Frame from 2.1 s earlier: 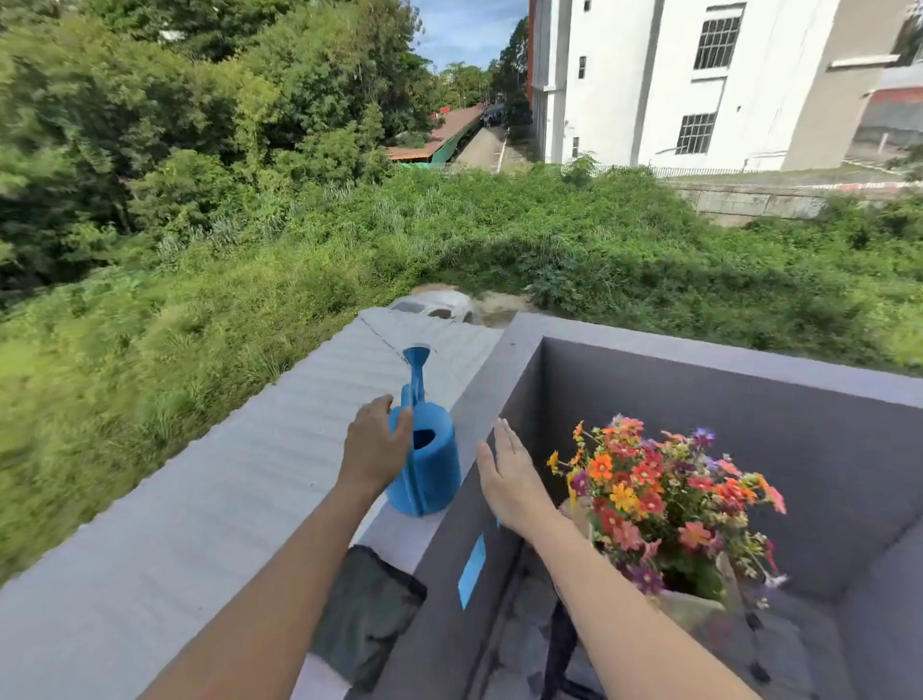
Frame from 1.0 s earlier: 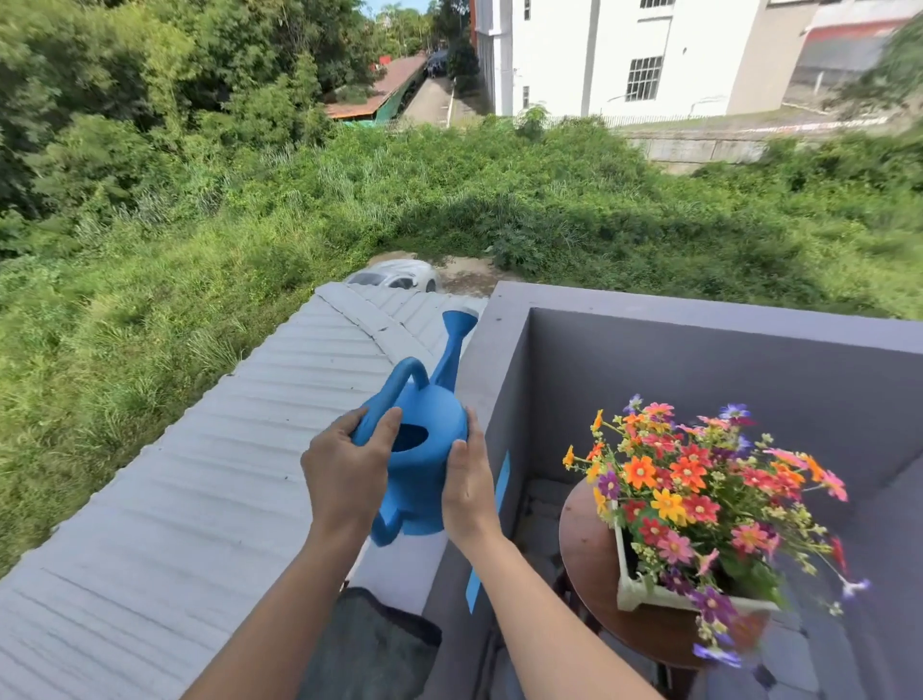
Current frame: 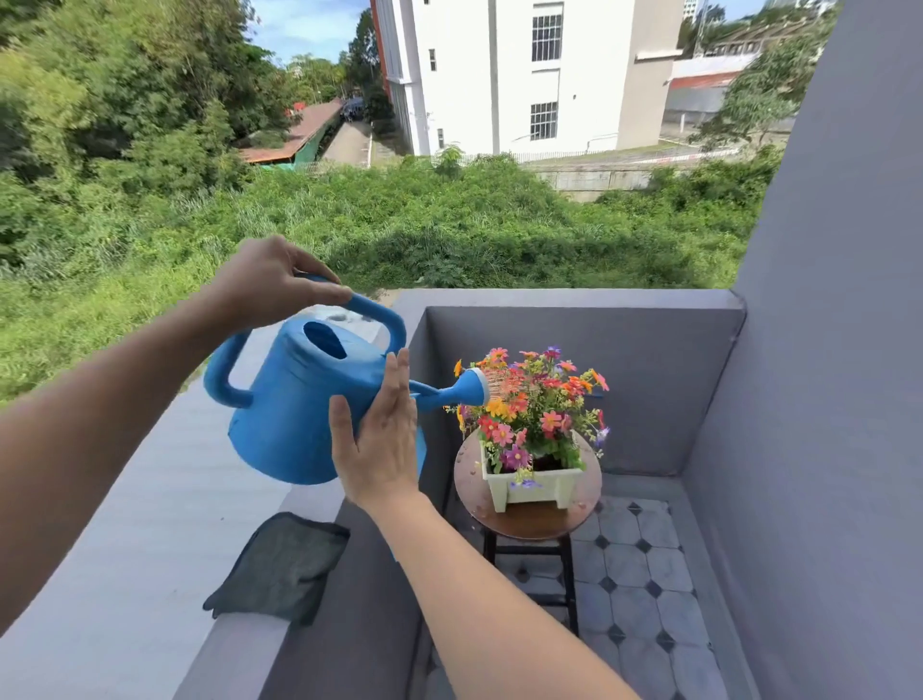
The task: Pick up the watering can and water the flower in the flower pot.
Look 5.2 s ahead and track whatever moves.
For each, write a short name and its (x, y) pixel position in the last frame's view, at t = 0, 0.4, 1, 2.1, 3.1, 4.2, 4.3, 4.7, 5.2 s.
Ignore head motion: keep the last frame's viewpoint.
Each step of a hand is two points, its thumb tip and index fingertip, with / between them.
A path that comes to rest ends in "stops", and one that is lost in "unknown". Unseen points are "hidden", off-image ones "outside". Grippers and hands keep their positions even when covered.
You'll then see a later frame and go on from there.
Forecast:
blue watering can: (306, 404) (300, 374) (315, 352) (311, 347) (293, 368) (280, 372) (273, 373) (287, 387) (343, 387)
left hand: (353, 289)/(342, 287) (362, 261)/(348, 259) (397, 248)/(383, 249) (378, 233)/(363, 238) (372, 242)/(351, 249) (356, 257)/(334, 262) (347, 258)/(324, 263) (370, 276)/(347, 281) (414, 261)/(387, 265)
right hand: (339, 395)/(391, 349) (340, 359)/(389, 331) (353, 345)/(402, 318) (348, 334)/(392, 291) (329, 369)/(387, 296) (312, 368)/(367, 304) (306, 367)/(359, 304) (317, 382)/(380, 321) (374, 380)/(431, 310)

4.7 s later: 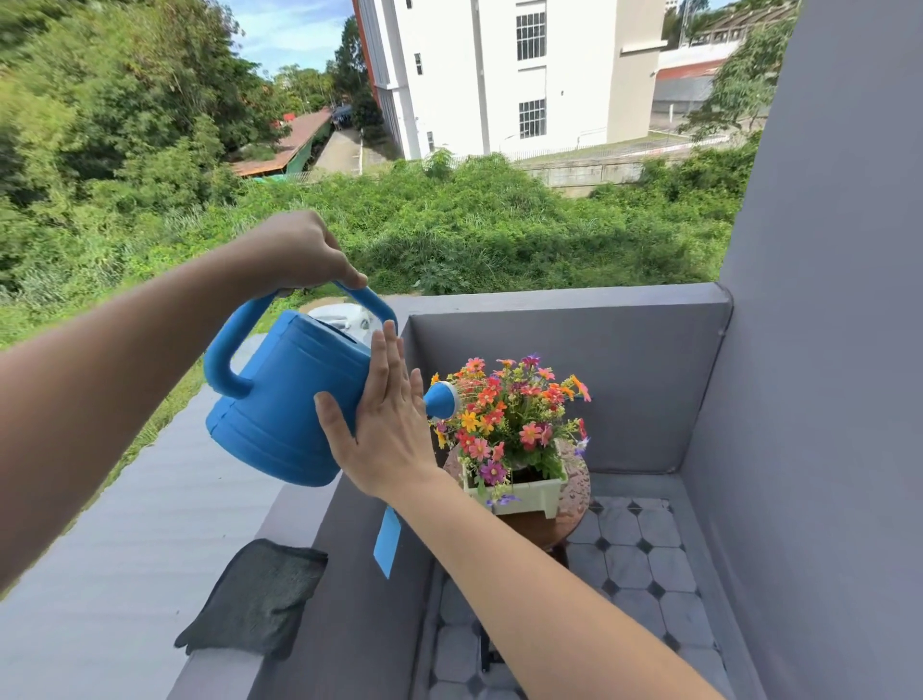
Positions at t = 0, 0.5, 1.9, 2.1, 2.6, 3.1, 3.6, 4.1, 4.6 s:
blue watering can: (290, 398) (343, 394) (318, 395) (334, 388) (300, 391) (325, 431) (293, 426) (297, 444) (320, 447)
left hand: (370, 280)/(346, 287) (414, 262)/(387, 268) (394, 272)/(358, 280) (410, 261)/(373, 271) (370, 259)/(334, 271) (346, 296)/(337, 308) (249, 342)/(253, 344) (261, 412)/(261, 414) (299, 419)/(293, 426)
right hand: (321, 392)/(382, 326) (379, 386)/(434, 312) (360, 378)/(418, 312) (375, 369)/(431, 303) (336, 372)/(394, 301) (342, 411)/(382, 329) (290, 404)/(325, 340) (307, 430)/(324, 393) (341, 429)/(345, 397)

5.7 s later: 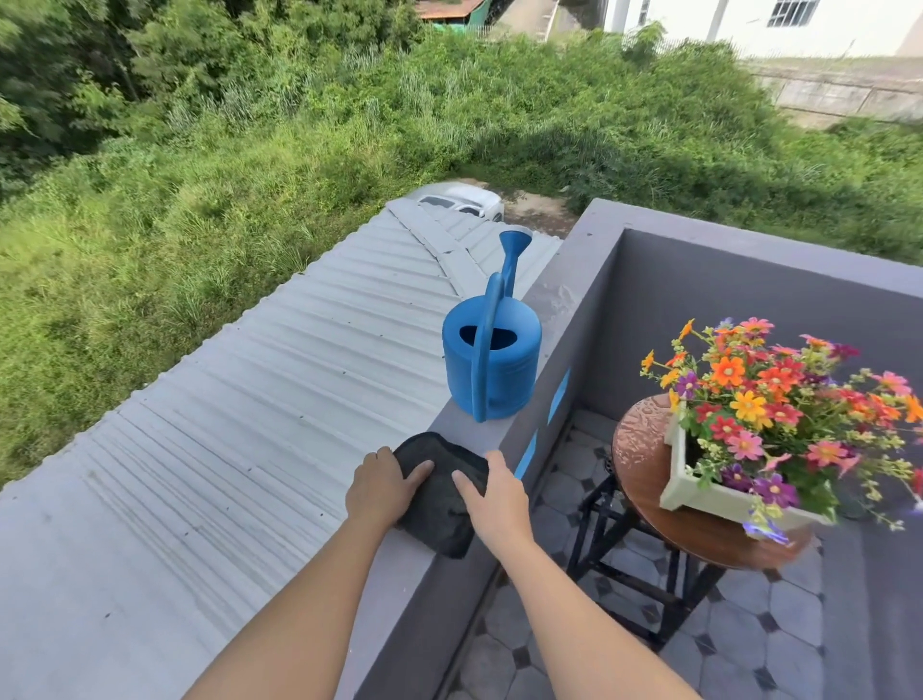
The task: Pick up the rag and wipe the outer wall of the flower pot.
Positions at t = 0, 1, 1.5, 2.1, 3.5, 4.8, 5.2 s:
dark gray rag: (437, 488) (659, 505) (666, 472) (692, 442) (889, 362) outside outside
white flower pot with colorful flowers: (757, 440) (757, 440) (740, 428) (768, 411) outside outside outside
left hand: (430, 460)/(396, 472) (614, 472)/(606, 426) (650, 476)/(643, 464) (675, 441)/(661, 430) (755, 414)/(799, 382) (781, 314)/(797, 260) (791, 297)/(762, 245)
right hand: (458, 468)/(475, 467) (766, 539)/(783, 530) (709, 496)/(725, 501) (725, 460)/(745, 452) (908, 333)/outside outside/(902, 370) outside/(920, 371)

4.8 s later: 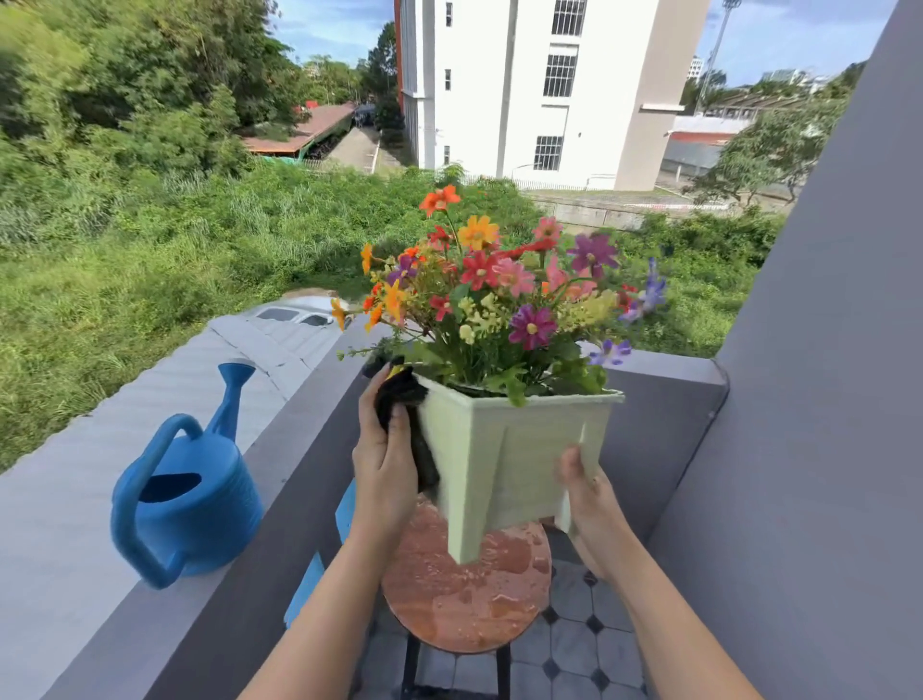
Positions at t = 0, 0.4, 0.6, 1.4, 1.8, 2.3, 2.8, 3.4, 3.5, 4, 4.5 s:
dark gray rag: (407, 419) (411, 409) (405, 435) (405, 435) (447, 409) (441, 416) (423, 450) (421, 462) (441, 468) (507, 435) (506, 458)
white flower pot with colorful flowers: (508, 393) (521, 382) (523, 385) (502, 369) (571, 380) (569, 395) (558, 389) (528, 387) (552, 400) (607, 396) (595, 412)
left hand: (410, 412)/(407, 366) (417, 395)/(395, 355) (436, 414)/(402, 380) (450, 433)/(401, 393) (452, 400)/(440, 350) (418, 386)/(435, 356) (439, 413)/(423, 394) (458, 448)/(420, 413) (476, 465)/(432, 418) (490, 414)/(494, 362) (480, 427)/(502, 397)
right hand: (559, 447)/(536, 433) (584, 446)/(545, 431) (606, 447)/(554, 433) (544, 480)/(529, 418) (641, 495)/(571, 441) (663, 525)/(587, 463) (669, 527)/(590, 462) (628, 493)/(577, 422) (604, 514)/(556, 441) (662, 508)/(594, 465) (654, 507)/(593, 462)

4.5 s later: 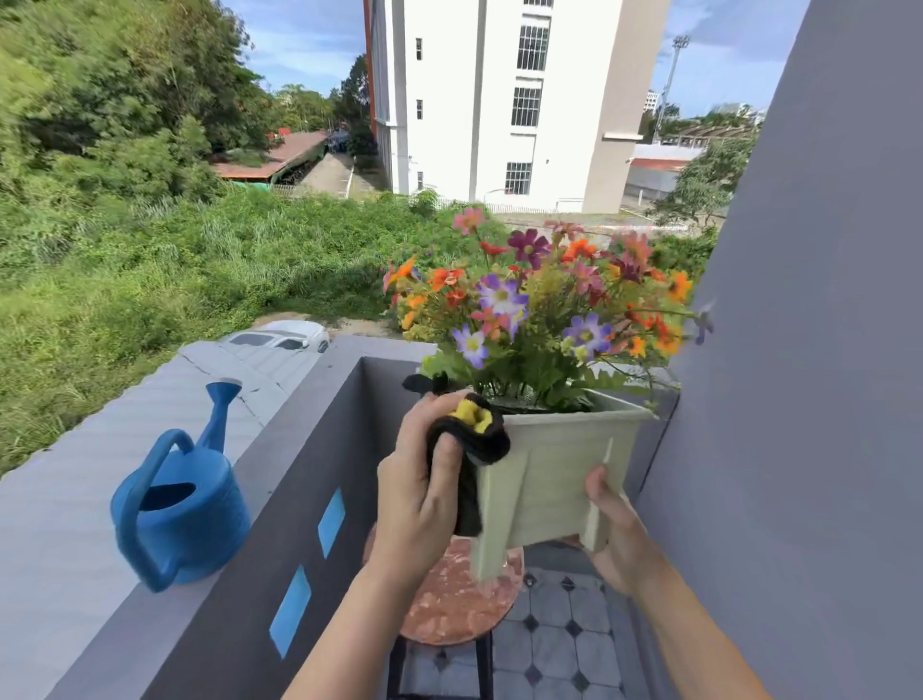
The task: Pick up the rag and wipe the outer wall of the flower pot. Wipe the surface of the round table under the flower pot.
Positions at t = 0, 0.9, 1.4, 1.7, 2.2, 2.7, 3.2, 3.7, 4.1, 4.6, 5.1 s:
dark gray rag: (469, 440) (450, 435) (447, 448) (429, 427) (446, 532) (412, 563) (432, 610) (482, 548) (451, 512) (406, 527) (373, 533)
white flower pot with colorful flowers: (548, 407) (544, 389) (508, 367) (512, 352) (531, 393) (549, 418) (560, 425) (570, 431) (576, 429) (570, 426) (562, 409)
left hand: (446, 415)/(464, 391) (458, 456)/(472, 414) (463, 476)/(485, 460) (439, 445)/(455, 415) (420, 485)/(435, 495) (412, 593)/(421, 545) (450, 646)/(470, 631) (512, 541)/(517, 519) (473, 497)/(469, 480) (417, 512)/(402, 496) (369, 503)/(354, 510)
right hand: (592, 478)/(550, 452) (577, 467)/(546, 438) (528, 431)/(520, 410) (525, 425)/(527, 402) (536, 448)/(547, 441) (550, 459)/(560, 461) (558, 465)/(568, 466) (568, 472)/(574, 469) (574, 476)/(580, 473) (570, 466)/(576, 467) (566, 453)/(575, 445)

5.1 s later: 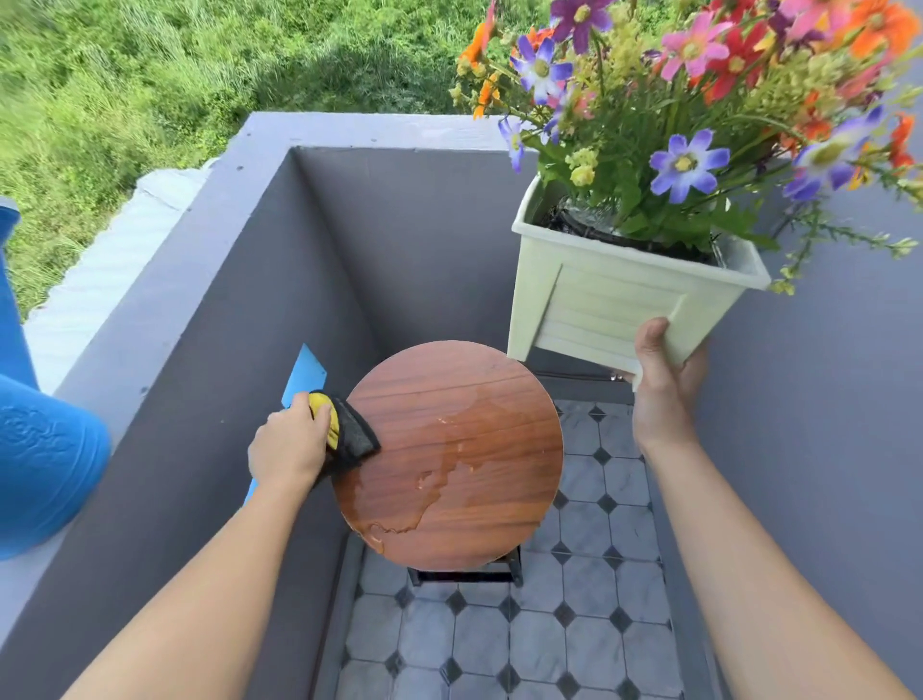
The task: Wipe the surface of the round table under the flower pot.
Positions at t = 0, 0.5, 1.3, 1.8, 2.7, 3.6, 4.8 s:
dark gray rag: (336, 433) (493, 464) (352, 459) (435, 450) (486, 447) (354, 476) (409, 379)
white flower pot with colorful flowers: (645, 224) (638, 191) (615, 171) (649, 164) (664, 198) (661, 219) (706, 262)
left hand: (322, 396)/(305, 402) (493, 441)/(476, 423) (359, 436)/(341, 424) (479, 434)/(432, 399) (515, 477)/(510, 447) (366, 499)/(349, 461) (417, 378)/(410, 343)
right hand: (648, 314)/(661, 294) (638, 282)/(652, 266) (619, 259)/(631, 235) (653, 256)/(667, 231) (674, 282)/(663, 285) (666, 299)/(671, 283) (705, 348)/(707, 332)

